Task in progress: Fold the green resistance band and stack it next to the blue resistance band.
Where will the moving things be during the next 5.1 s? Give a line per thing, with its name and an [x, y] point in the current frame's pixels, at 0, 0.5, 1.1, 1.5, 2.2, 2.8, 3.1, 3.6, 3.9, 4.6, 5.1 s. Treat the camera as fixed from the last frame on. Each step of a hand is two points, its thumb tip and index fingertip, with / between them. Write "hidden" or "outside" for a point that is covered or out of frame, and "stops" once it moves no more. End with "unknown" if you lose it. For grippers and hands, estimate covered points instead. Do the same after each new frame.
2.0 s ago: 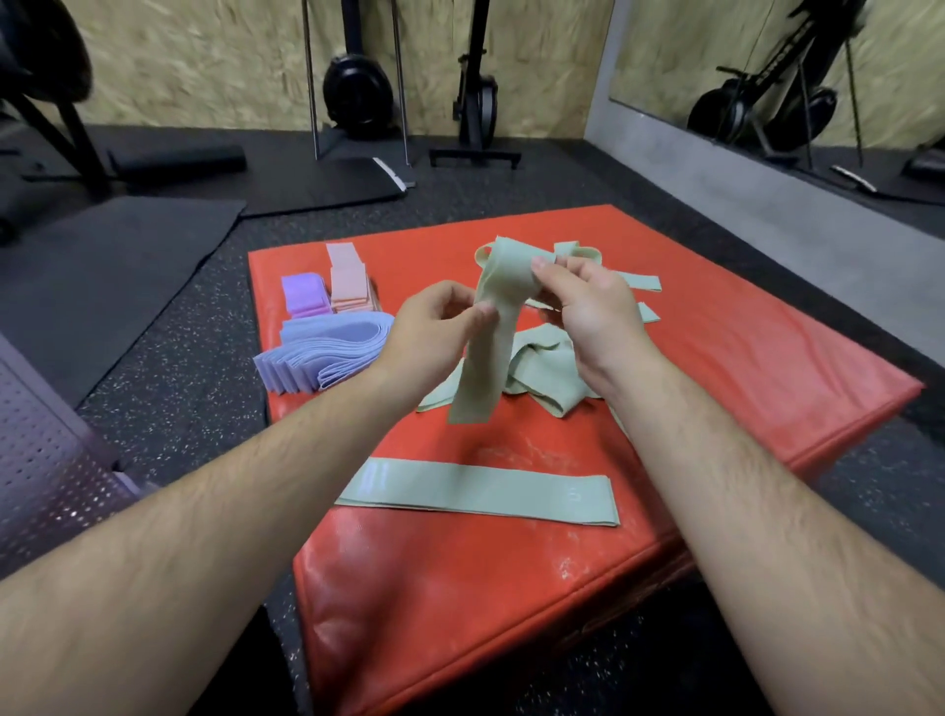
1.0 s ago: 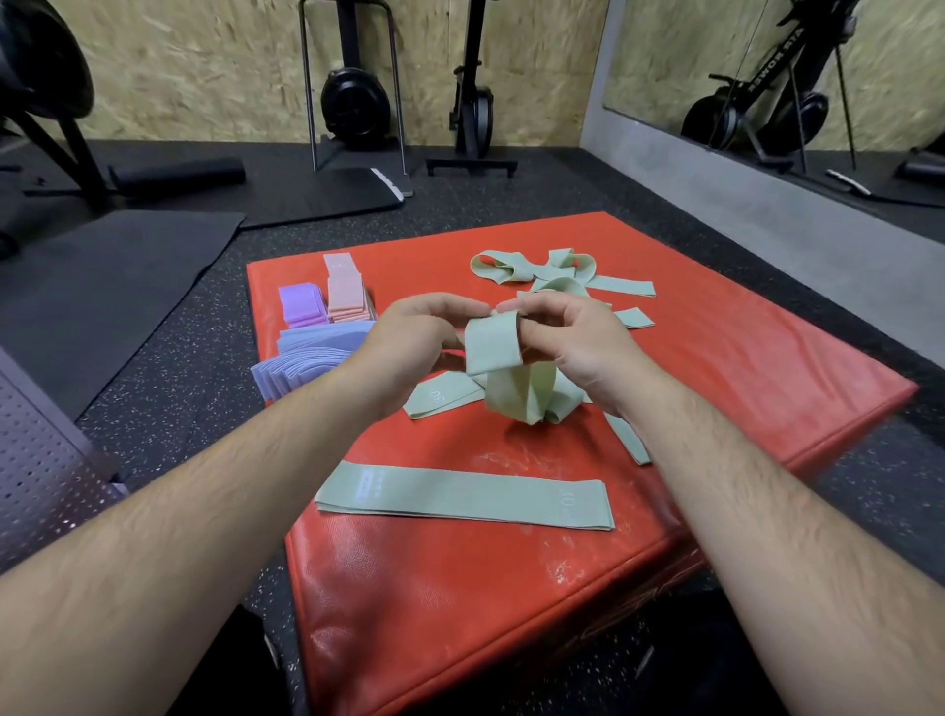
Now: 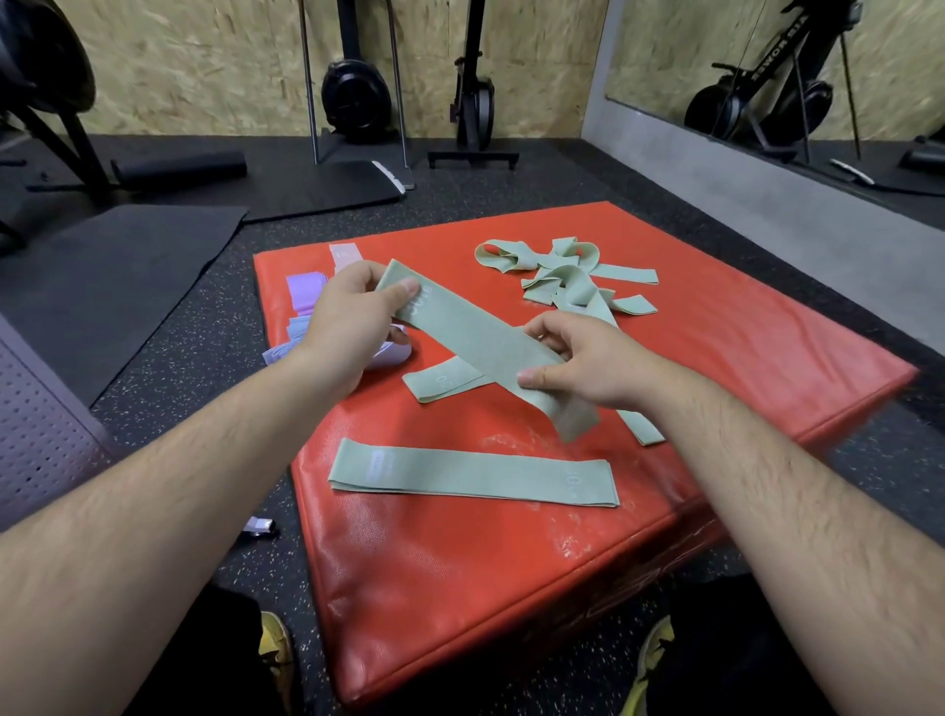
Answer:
green resistance band: [484, 345] [482, 380] [485, 441] [477, 479] [475, 482] [484, 473] stops
green resistance band: [543, 362] [543, 362] [543, 362] [543, 362] [543, 362] [543, 362] [537, 356] [545, 325] [553, 304] [515, 319] [495, 332]
left hand: [412, 283]/[405, 291] [372, 327]/[370, 326] [364, 404]/[365, 415] [364, 446]/[344, 445] [364, 456]/[345, 457] [456, 404]/[458, 399] [503, 389]/[507, 376] [519, 338]/[510, 312] [558, 320]/[545, 293] [464, 298]/[450, 301] [424, 303]/[424, 307]
right hand: [515, 381]/[515, 348] [593, 412]/[590, 396] [618, 440]/[606, 430] [606, 475]/[600, 463] [589, 483]/[591, 479] [533, 408]/[533, 408] [549, 393]/[548, 374] [557, 305]/[555, 297] [554, 277]/[549, 277] [585, 342]/[578, 327] [592, 356]/[604, 356]

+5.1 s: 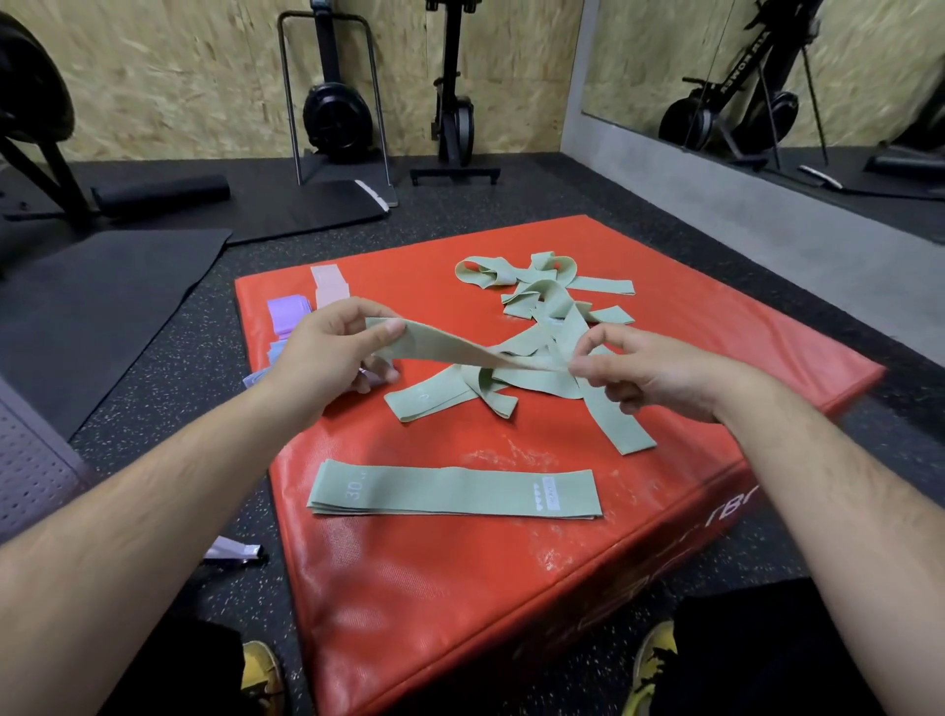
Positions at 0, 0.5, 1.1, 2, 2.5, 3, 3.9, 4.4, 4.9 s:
green resistance band: [470, 351] [500, 420] [469, 480] [454, 491] stops
green resistance band: [490, 384] [490, 384] [490, 384] [490, 384] [490, 384] [490, 384] [470, 355] [455, 352] [462, 360]
left hand: [399, 325]/[400, 329] [365, 406]/[387, 398] [340, 463]/[351, 450] [329, 477]/[347, 471] [364, 471]/[380, 464] [453, 411]/[458, 400] [456, 335]/[453, 352] [396, 311]/[389, 328] [342, 318]/[345, 336]
right hand: [564, 371]/[577, 370] [616, 418]/[581, 413] [592, 477]/[581, 461] [568, 490]/[565, 480] [529, 451]/[529, 448] [481, 413]/[485, 400] [459, 353]/[460, 345] [492, 373]/[497, 369] [572, 388]/[576, 387]

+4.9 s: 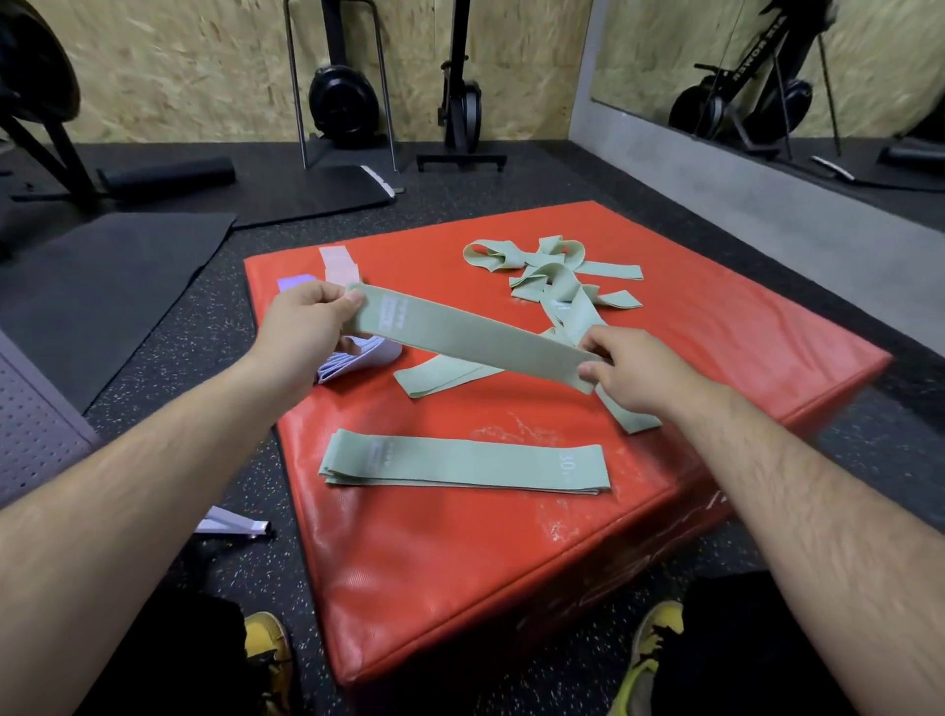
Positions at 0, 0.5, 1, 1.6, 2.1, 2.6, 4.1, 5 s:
green resistance band: [472, 337] [477, 405] [467, 453] [469, 459] stops
green resistance band: [449, 373] [449, 373] [449, 373] [449, 373] [449, 373] [456, 363] [461, 336] [475, 351]
left hand: [356, 292]/[359, 309] [354, 378]/[345, 391] [348, 429]/[337, 433] [355, 444]/[345, 445] [429, 384]/[427, 371] [433, 395]/[441, 379] [442, 336]/[435, 304] [368, 326]/[354, 298]
right hand: [581, 367]/[584, 365] [615, 421]/[609, 398] [595, 460]/[589, 452] [585, 472]/[585, 467] [491, 392]/[492, 393] [471, 386]/[466, 382] [437, 351]/[459, 333] [586, 381]/[591, 373]

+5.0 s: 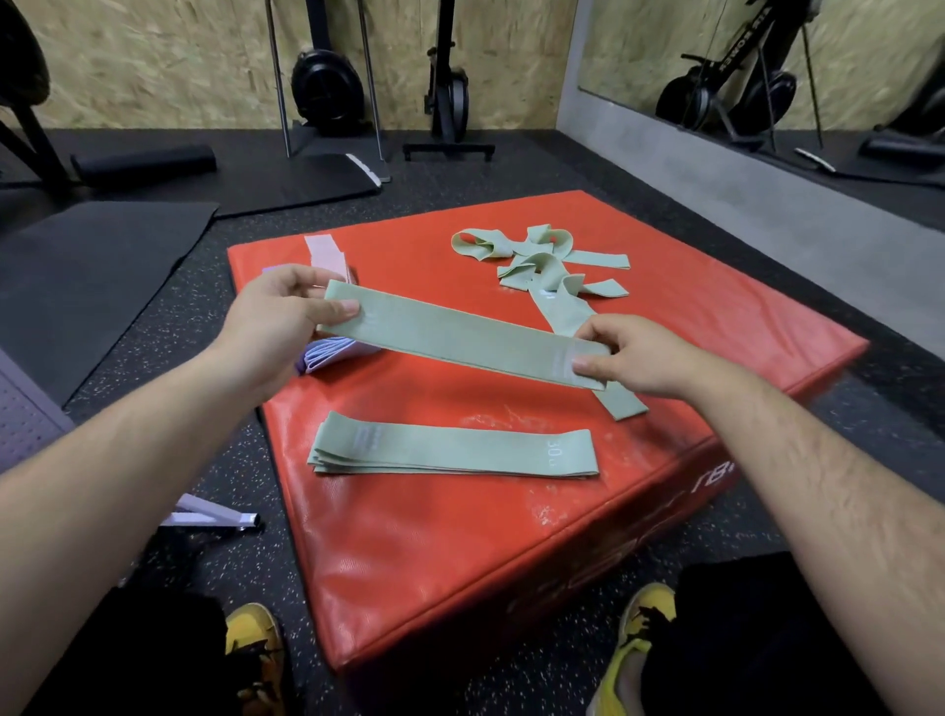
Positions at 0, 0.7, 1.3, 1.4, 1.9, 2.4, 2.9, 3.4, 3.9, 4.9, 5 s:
green resistance band: [464, 338] [463, 438] [457, 445] [458, 446] [471, 449] stops
green resistance band: [573, 320] [573, 320] [573, 320] [573, 320] [573, 320] [573, 320] [574, 346] [541, 329] [479, 338] [467, 393] [465, 410]
left hand: [355, 313]/[340, 285] [343, 415]/[341, 401] [346, 428]/[341, 412] [347, 432]/[341, 423] [370, 417]/[364, 419] [550, 387]/[544, 372] [573, 390]/[573, 370] [541, 334]/[527, 334] [447, 307]/[440, 320] [343, 357]/[331, 376] [344, 377]/[329, 387]
right hand: [573, 367]/[578, 359] [590, 439]/[576, 429] [574, 450]/[558, 426] [574, 454]/[556, 429] [561, 431]/[559, 432] [596, 400]/[592, 397] [591, 406]/[593, 382] [555, 321]/[534, 322] [491, 354]/[496, 340] [591, 396]/[590, 398] [587, 413]/[588, 413]

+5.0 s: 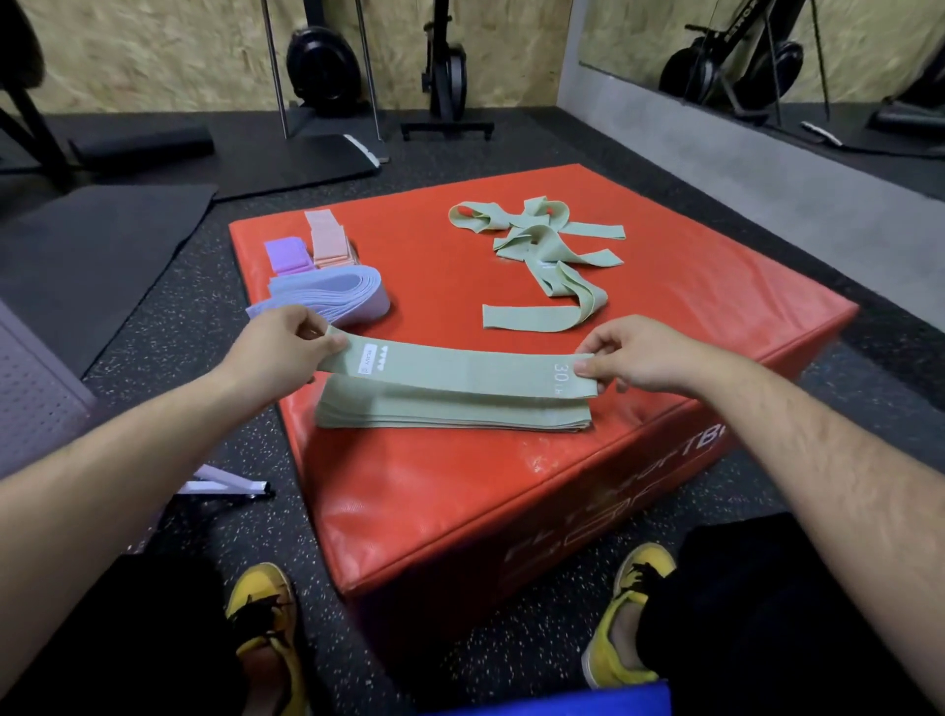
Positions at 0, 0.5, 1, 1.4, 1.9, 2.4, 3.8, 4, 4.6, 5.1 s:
green resistance band: [461, 369] [455, 401] [465, 404] stops
green resistance band: [573, 312] [573, 312] [573, 312] [573, 312] [573, 312] [573, 299] [485, 318] [481, 319] [465, 333] [462, 371]
left hand: [344, 337]/[331, 346] [350, 381]/[336, 364] [437, 434]/[445, 395] [443, 422]/[445, 384] [492, 349]/[493, 323] [491, 319]/[481, 325] [390, 266]/[388, 276] [370, 272]/[369, 282] [336, 304]/[337, 318] [336, 337]/[338, 348]
right hand: [576, 369]/[577, 369] [561, 395]/[562, 386] [532, 441]/[513, 387] [511, 414]/[507, 374] [506, 339]/[501, 322] [515, 327]/[513, 313] [576, 332]/[578, 329] [581, 318]/[574, 316] [559, 309]/[553, 315] [574, 366]/[574, 354]

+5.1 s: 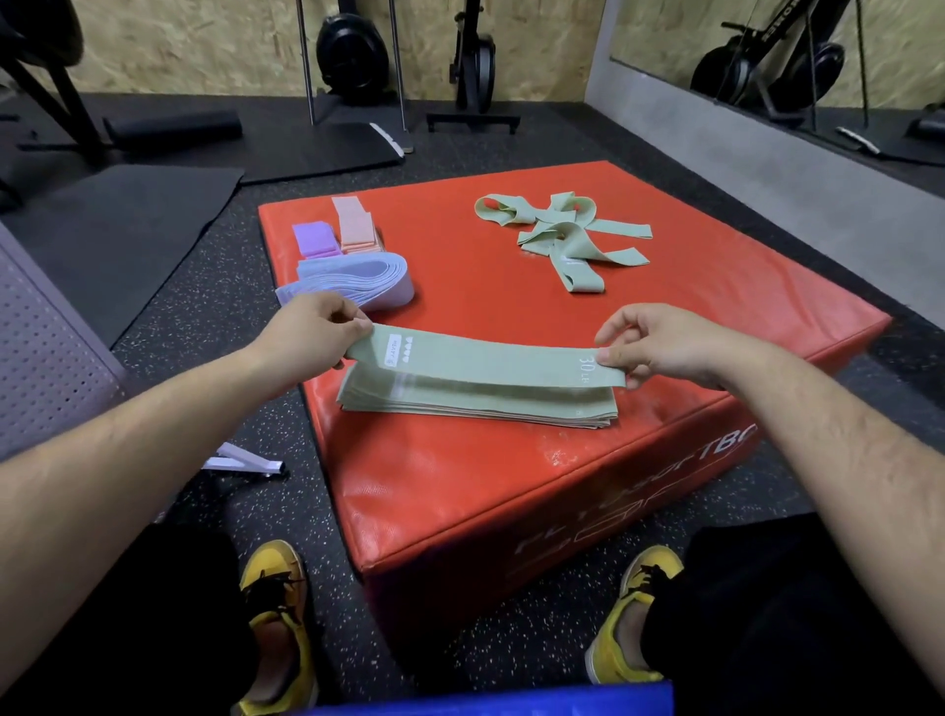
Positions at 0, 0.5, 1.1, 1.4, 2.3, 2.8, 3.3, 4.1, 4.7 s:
green resistance band: [484, 362] [482, 392] [497, 394] stops
tangled bunch of green bands: [552, 226] [552, 226] [552, 226] [552, 226] [552, 226] [566, 224] [536, 266] [540, 249] [540, 249]
green resistance band: [617, 227] [617, 227] [617, 227] [617, 227] [617, 227] [617, 227] [617, 227] [617, 227] [565, 212]
left hand: [364, 321]/[365, 331] [365, 362]/[372, 357] [472, 418]/[479, 368] [500, 396]/[490, 349] [555, 250]/[553, 222] [554, 219]/[557, 213] [513, 269]/[515, 268] [541, 219]/[540, 208] [549, 204]/[539, 198]
right hand: [599, 362]/[599, 350] [585, 392]/[580, 382] [510, 423]/[499, 371] [503, 386]/[497, 343] [546, 272]/[570, 223] [577, 250]/[575, 241] [560, 289]/[561, 293] [561, 253]/[561, 247] [557, 229]/[575, 208]

